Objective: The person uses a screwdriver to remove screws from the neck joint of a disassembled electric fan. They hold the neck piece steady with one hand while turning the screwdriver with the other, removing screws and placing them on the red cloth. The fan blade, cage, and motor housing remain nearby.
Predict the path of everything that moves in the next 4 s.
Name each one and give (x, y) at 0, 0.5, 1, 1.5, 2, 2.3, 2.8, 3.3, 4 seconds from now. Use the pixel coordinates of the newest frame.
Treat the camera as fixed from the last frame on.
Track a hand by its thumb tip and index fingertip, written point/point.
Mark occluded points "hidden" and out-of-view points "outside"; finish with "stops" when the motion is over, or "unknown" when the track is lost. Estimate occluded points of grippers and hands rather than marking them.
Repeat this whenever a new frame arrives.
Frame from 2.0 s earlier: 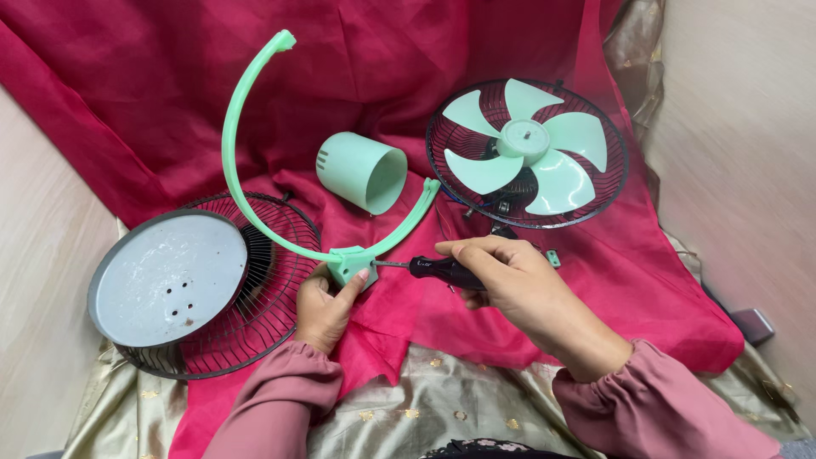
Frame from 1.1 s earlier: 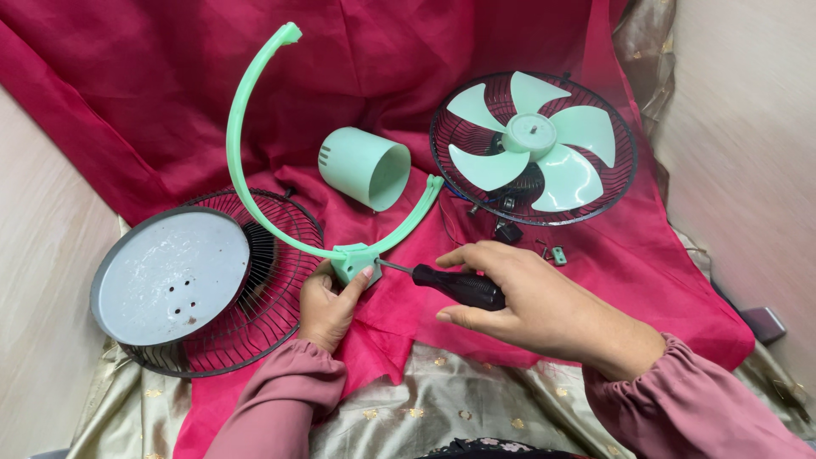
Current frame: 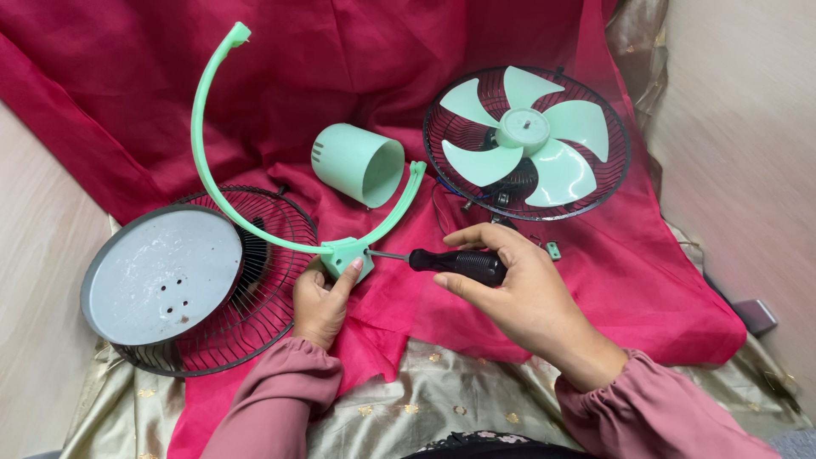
black-handled screwdriver: (436, 261) (435, 263) (428, 252) (422, 266) (421, 272) (426, 259) (424, 243) (420, 238) (415, 224)
right hand: (441, 278)/(449, 239) (455, 252)/(470, 216) (435, 257)/(427, 217) (433, 278)/(430, 179) (432, 243)/(457, 264) (435, 262)/(463, 245) (436, 215)/(452, 173) (424, 230)/(443, 208) (432, 224)/(432, 194)

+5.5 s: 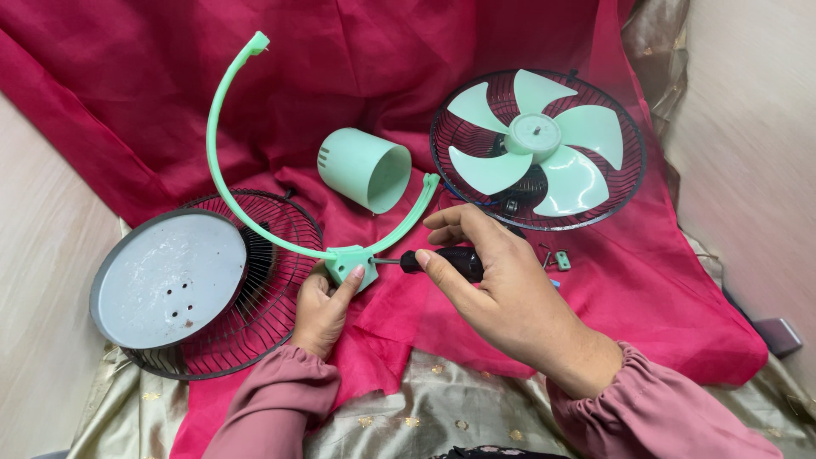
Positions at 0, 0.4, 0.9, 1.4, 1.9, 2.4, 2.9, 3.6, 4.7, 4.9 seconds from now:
black-handled screwdriver: (423, 261) (422, 264) (422, 266) (420, 268) (429, 274) (421, 289) (421, 287) (418, 293) (427, 261) (427, 267)
right hand: (426, 259)/(434, 225) (431, 259)/(436, 229) (430, 262)/(435, 234) (428, 256)/(436, 215) (441, 292)/(438, 258) (413, 300)/(432, 287) (427, 313)/(428, 282) (424, 323)/(412, 283) (428, 271)/(426, 238) (458, 250)/(450, 236)

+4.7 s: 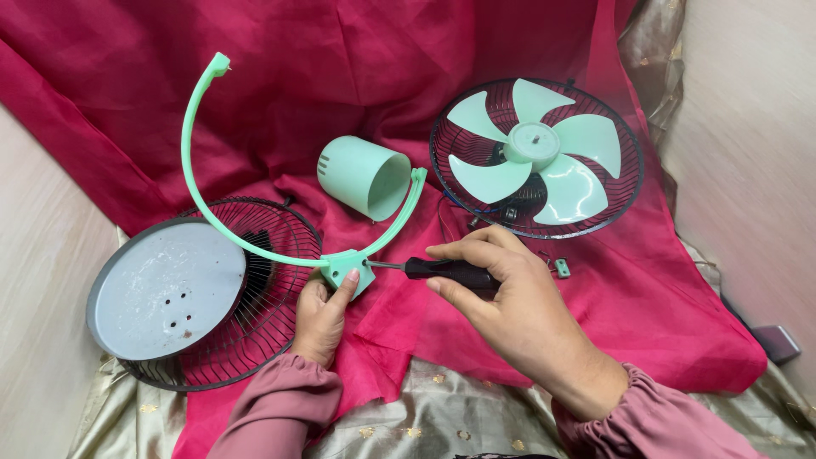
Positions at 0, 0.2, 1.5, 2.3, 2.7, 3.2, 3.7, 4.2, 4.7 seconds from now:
black-handled screwdriver: (431, 269) (431, 275) (433, 270) (433, 268) (437, 268) (435, 286) (422, 284) (419, 280) (428, 263)
left hand: (353, 272)/(354, 261) (353, 272)/(354, 259) (356, 273)/(355, 258) (357, 274)/(357, 259) (357, 273)/(358, 262) (355, 274)/(356, 261) (339, 263)/(348, 254) (344, 265)/(346, 252) (346, 265)/(346, 250)
right hand: (432, 279)/(429, 246) (462, 258)/(453, 244) (446, 294)/(444, 258) (452, 255)/(462, 215) (462, 291)/(465, 254) (469, 270)/(447, 291) (446, 276)/(426, 271) (441, 256)/(434, 278) (443, 267)/(441, 250)

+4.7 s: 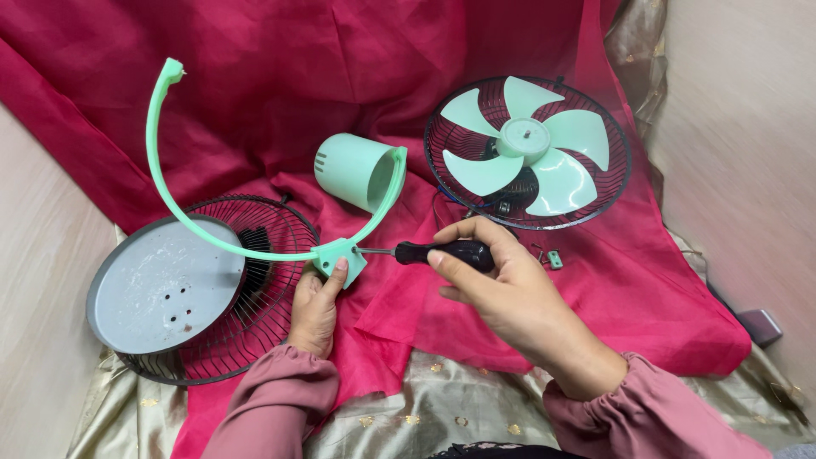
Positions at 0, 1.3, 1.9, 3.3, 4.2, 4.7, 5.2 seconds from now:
mint green curved fan neck bracket: (337, 256) (342, 259) (342, 258) (341, 257) (340, 257) (348, 261) (338, 223)
black-handled screwdriver: (422, 254) (430, 272) (429, 273) (432, 274) (436, 282) (444, 269) (450, 251)
left hand: (342, 260)/(341, 246) (355, 271)/(349, 248) (354, 269)/(347, 248) (354, 268)/(345, 247) (354, 267)/(338, 241) (364, 270)/(342, 248) (357, 235)/(333, 214)
right hand: (437, 258)/(435, 242) (481, 214)/(450, 244) (445, 286)/(465, 254) (436, 291)/(454, 257) (452, 299)/(451, 294) (459, 285)/(456, 286) (470, 269)/(462, 261)

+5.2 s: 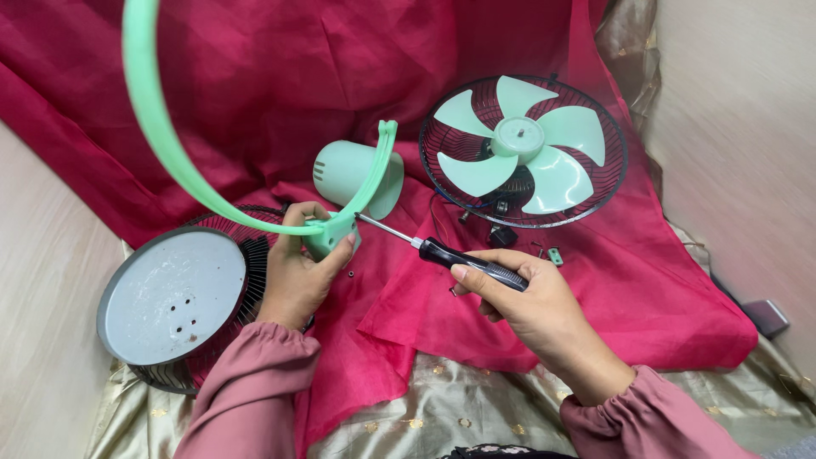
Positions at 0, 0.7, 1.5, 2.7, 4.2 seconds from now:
mint green curved fan neck bracket: (331, 231) (311, 225) (322, 251) (322, 230) (349, 277)
black-handled screwdriver: (442, 255) (447, 225) (470, 208) (484, 178) (431, 296)
left hand: (351, 242)/(327, 222) (330, 236)/(311, 213) (338, 265)/(324, 235) (333, 227)/(305, 211) (361, 283)/(346, 260)
right hand: (462, 272)/(456, 264) (485, 256)/(457, 249) (453, 203)/(452, 213) (482, 220)/(489, 194) (452, 315)/(436, 290)

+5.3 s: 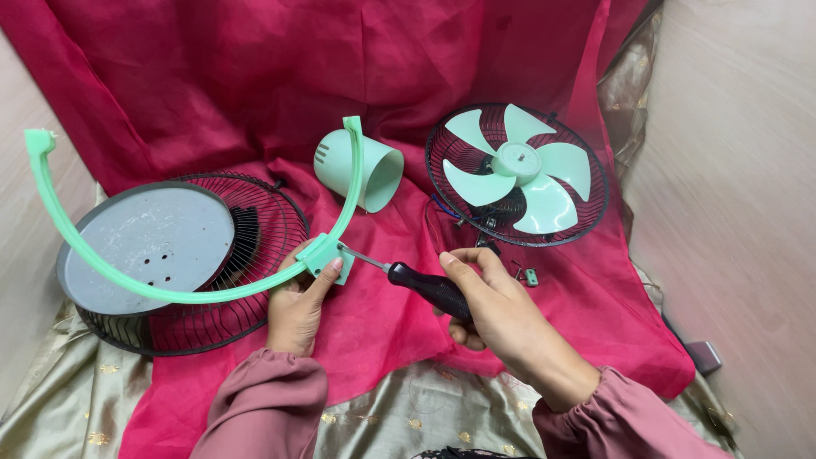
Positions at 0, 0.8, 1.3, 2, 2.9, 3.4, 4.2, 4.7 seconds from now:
black-handled screwdriver: (409, 278) (419, 261) (414, 262) (420, 276) (417, 291) (411, 283) (415, 290) (416, 288)
right hand: (448, 256)/(447, 266) (477, 237)/(440, 247) (445, 261)/(450, 249) (464, 266)/(431, 289) (464, 283)/(419, 306) (423, 301)/(424, 290) (458, 289)/(431, 298) (452, 271)/(437, 299)

